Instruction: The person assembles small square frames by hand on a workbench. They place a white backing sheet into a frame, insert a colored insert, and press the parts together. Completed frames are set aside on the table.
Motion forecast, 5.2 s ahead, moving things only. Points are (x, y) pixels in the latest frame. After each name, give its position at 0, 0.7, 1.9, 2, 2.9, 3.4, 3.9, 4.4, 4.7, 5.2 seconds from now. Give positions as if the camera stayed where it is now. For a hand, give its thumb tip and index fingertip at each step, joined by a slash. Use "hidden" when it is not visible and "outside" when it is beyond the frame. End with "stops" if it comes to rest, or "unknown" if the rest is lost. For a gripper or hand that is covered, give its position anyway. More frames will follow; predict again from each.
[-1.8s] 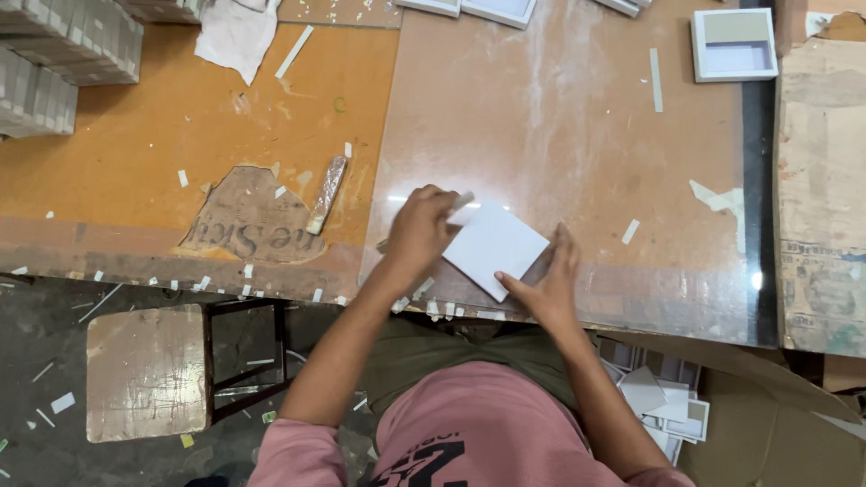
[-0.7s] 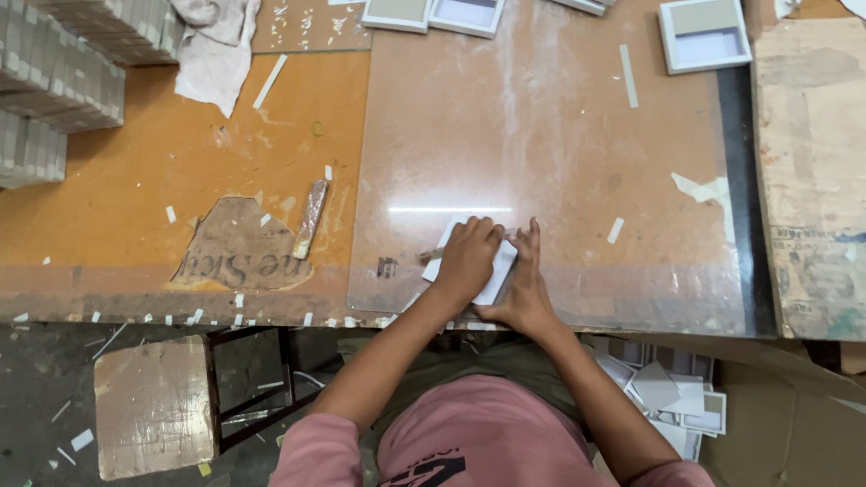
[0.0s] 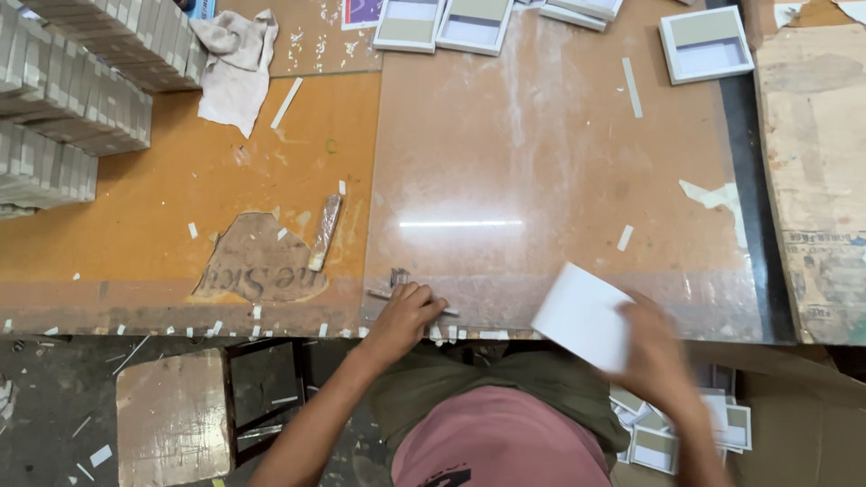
white square box frame with beige insert: (475, 20) (475, 20) (486, 265) (493, 280) (485, 279) (472, 254) (492, 275) (492, 272) (500, 277) (487, 280)
flat wooden creasing stick: (413, 303) (414, 261) (464, 293) (443, 258) (444, 296) (463, 294) (425, 273) (460, 314) (453, 302) (440, 240)
left hand: (426, 319)/(444, 304) (434, 266)/(443, 249) (497, 293)/(509, 258) (468, 247)/(476, 217) (475, 267)/(477, 252) (508, 303)/(493, 261) (461, 246)/(462, 239) (524, 320)/(508, 281) (491, 277)/(497, 262) (477, 241)/(486, 227)
right hand: (594, 366)/(618, 305) (441, 75)/(456, 27) (497, 308)/(497, 291) (498, 306)/(495, 292) (487, 303)/(480, 262) (498, 326)/(489, 256) (501, 298)/(491, 263) (502, 325)/(491, 263) (507, 311)/(496, 265) (497, 325)/(531, 244)

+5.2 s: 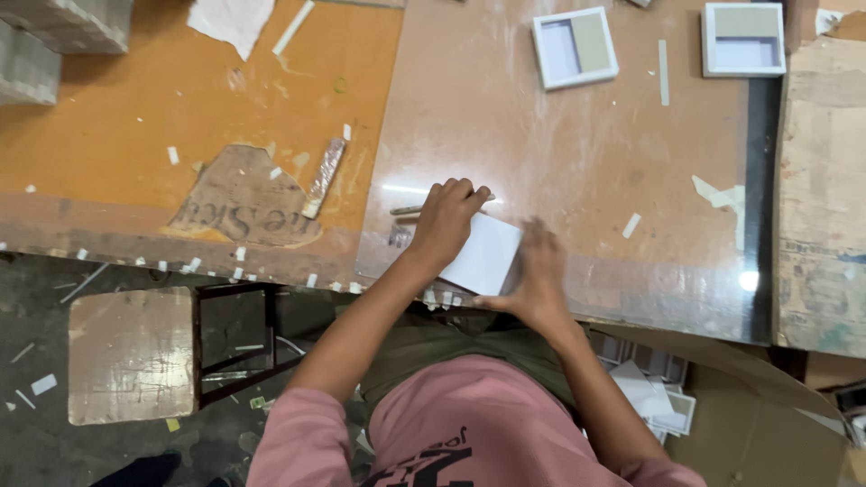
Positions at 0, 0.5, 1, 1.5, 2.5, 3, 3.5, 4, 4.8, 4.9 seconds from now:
white square box frame with beige insert: (482, 253) (469, 247) (468, 249) (482, 243) (493, 231) (490, 223) (491, 223) (432, 262) (384, 175) (385, 194)
flat wooden creasing stick: (440, 206) (435, 307) (448, 281) (418, 265) (405, 247) (426, 257) (404, 238) (424, 307) (371, 309) (374, 305)
left hand: (477, 212)/(488, 199) (467, 297)/(482, 280) (474, 301)/(486, 294) (424, 224)/(434, 224) (441, 234)/(445, 222) (465, 238)/(468, 229) (431, 225)/(437, 202) (454, 300)/(465, 279) (395, 281)/(394, 276) (390, 287)/(389, 279)
right hand: (484, 298)/(530, 223) (475, 295)/(519, 223) (477, 301)/(516, 225) (500, 284)/(481, 263) (479, 283)/(516, 232) (492, 262)/(508, 233) (482, 270)/(480, 257) (485, 267)/(487, 261) (385, 209)/(380, 146) (385, 193)/(388, 142)

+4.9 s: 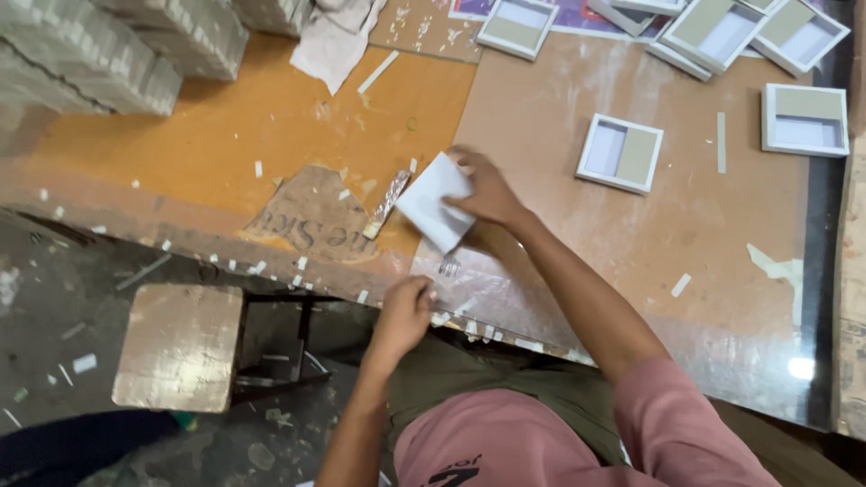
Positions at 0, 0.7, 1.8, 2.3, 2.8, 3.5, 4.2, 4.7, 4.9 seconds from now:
white square box frame with beige insert: (440, 202) (355, 262) (572, 246) (567, 247) (568, 247) (574, 246) (591, 243) (570, 257) (570, 257)
flat wooden creasing stick: (413, 308) (346, 273) (513, 197) (491, 234) (496, 254) (492, 275) (492, 284) (503, 291) (518, 328)
left hand: (431, 294)/(430, 285) (324, 249)/(318, 245) (540, 222)/(555, 204) (517, 260)/(535, 247) (535, 248)/(516, 240) (530, 262)/(526, 250) (533, 272)/(522, 263) (546, 288)/(554, 273) (563, 329)/(573, 317)
right hand: (440, 200)/(450, 152) (379, 306)/(388, 240) (530, 271)/(583, 220) (529, 275)/(587, 221) (531, 274)/(570, 234) (532, 269)/(563, 231) (544, 256)/(555, 250) (549, 245)/(538, 246) (546, 240)/(539, 240)

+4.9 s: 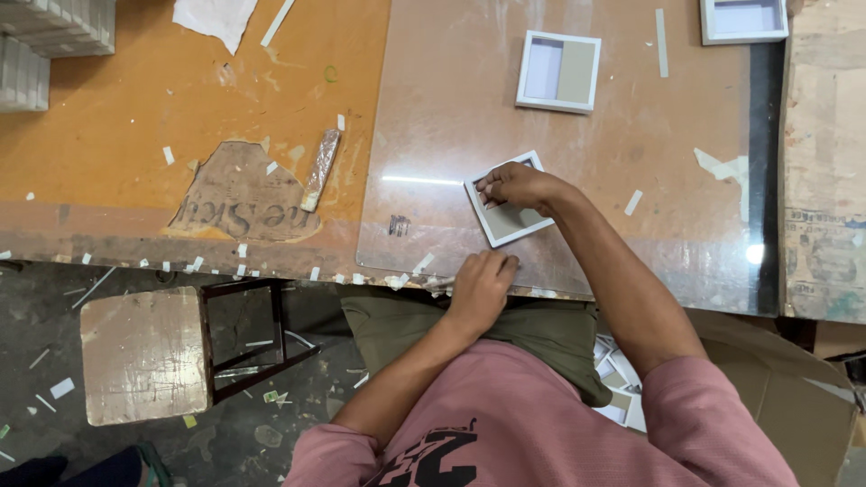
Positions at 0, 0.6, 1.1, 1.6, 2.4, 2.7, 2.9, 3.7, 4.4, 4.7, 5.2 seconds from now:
white square box frame with beige insert: (511, 202) (507, 198) (510, 198) (511, 200) (487, 214) (489, 240) (491, 242) (500, 227) (491, 237) (486, 234) (501, 235)
flat wooden creasing stick: (463, 279) (459, 246) (465, 245) (458, 255) (432, 266) (424, 235) (428, 237) (408, 233) (456, 285) (451, 271) (438, 273)
left hand: (505, 270)/(512, 257) (491, 223)/(474, 227) (486, 227)/(475, 215) (477, 223)/(476, 229) (428, 233)/(430, 216) (457, 207)/(461, 179) (461, 216)/(460, 193) (442, 211)/(442, 189) (496, 283)/(515, 265) (483, 260)/(467, 228) (465, 242)/(467, 240)
right hand: (485, 189)/(479, 191) (471, 203)/(478, 191) (476, 195)/(482, 184) (476, 197)/(485, 185) (479, 196)/(476, 197) (492, 202)/(473, 214) (492, 205)/(475, 219) (534, 205)/(494, 209) (498, 232)/(491, 225) (503, 211)/(477, 233) (469, 234)/(486, 242)

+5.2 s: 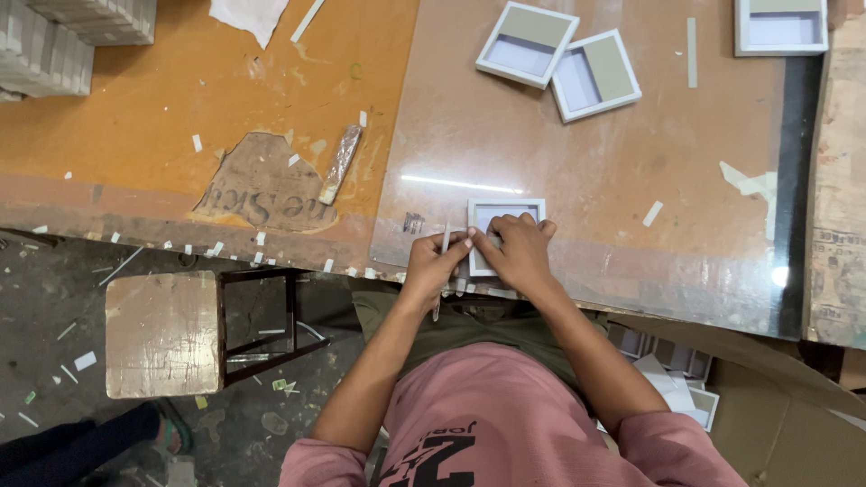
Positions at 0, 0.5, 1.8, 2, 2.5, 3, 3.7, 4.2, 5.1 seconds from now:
white square box frame with beige insert: (506, 235) (504, 238) (503, 237) (505, 235) (502, 238) (500, 238) (481, 237) (494, 241) (504, 209)
flat wooden creasing stick: (441, 271) (449, 263) (445, 270) (442, 267) (450, 254) (454, 289) (444, 287) (431, 220) (443, 203)
left hand: (470, 241)/(473, 239) (469, 249)/(461, 255) (462, 238)/(467, 250) (461, 235)/(467, 238) (463, 236)/(463, 247) (473, 276)/(470, 285) (440, 267)/(452, 250) (473, 203)/(481, 177) (465, 199)/(478, 180)
right hand: (474, 233)/(491, 242) (476, 241)/(480, 239) (468, 240)/(474, 227) (470, 237)/(474, 222) (463, 225)/(469, 223) (459, 224)/(465, 221) (459, 260)/(475, 198) (495, 235)/(493, 235) (515, 228)/(557, 172)

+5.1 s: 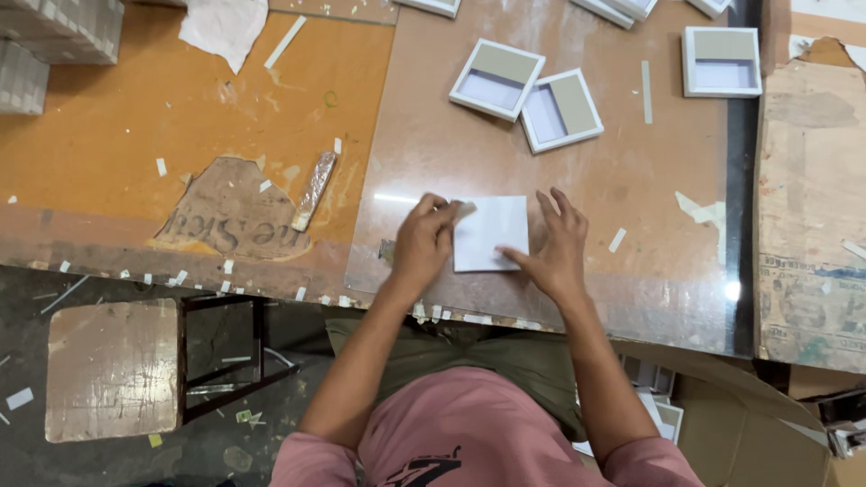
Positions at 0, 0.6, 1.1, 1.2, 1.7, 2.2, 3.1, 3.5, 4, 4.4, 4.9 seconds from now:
white square box frame with beige insert: (490, 234) (490, 230) (480, 225) (479, 228) (541, 265) hidden hidden hidden hidden hidden hidden
white square box frame with beige insert: (560, 111) (560, 111) (560, 111) (560, 111) (560, 111) (560, 111) (520, 248) (499, 274) (503, 266) (497, 271) (512, 265)
flat wooden creasing stick: (430, 230) (442, 297) (475, 214) (474, 234) (397, 277) (379, 276) (444, 296) (421, 247) (439, 321) (447, 201) (409, 293)
left hand: (452, 227)/(465, 208) (473, 286)/(483, 274) (507, 219)/(514, 204) (508, 249)/(512, 240) (421, 291)/(435, 276) (412, 280)/(414, 264) (469, 290)/(486, 269) (447, 255)/(462, 240) (447, 333)/(471, 318) (465, 216)/(485, 206) (425, 300)/(449, 287)
right hand: (501, 253)/(542, 198) (502, 275)/(518, 191) (502, 271)/(535, 171) (501, 270)/(527, 177) (561, 310)/(566, 238) (555, 193)/(570, 156) (488, 303)/(504, 283) (505, 324)/(519, 314) (512, 308)/(496, 284) (461, 301)/(480, 298) (522, 300)/(519, 291)

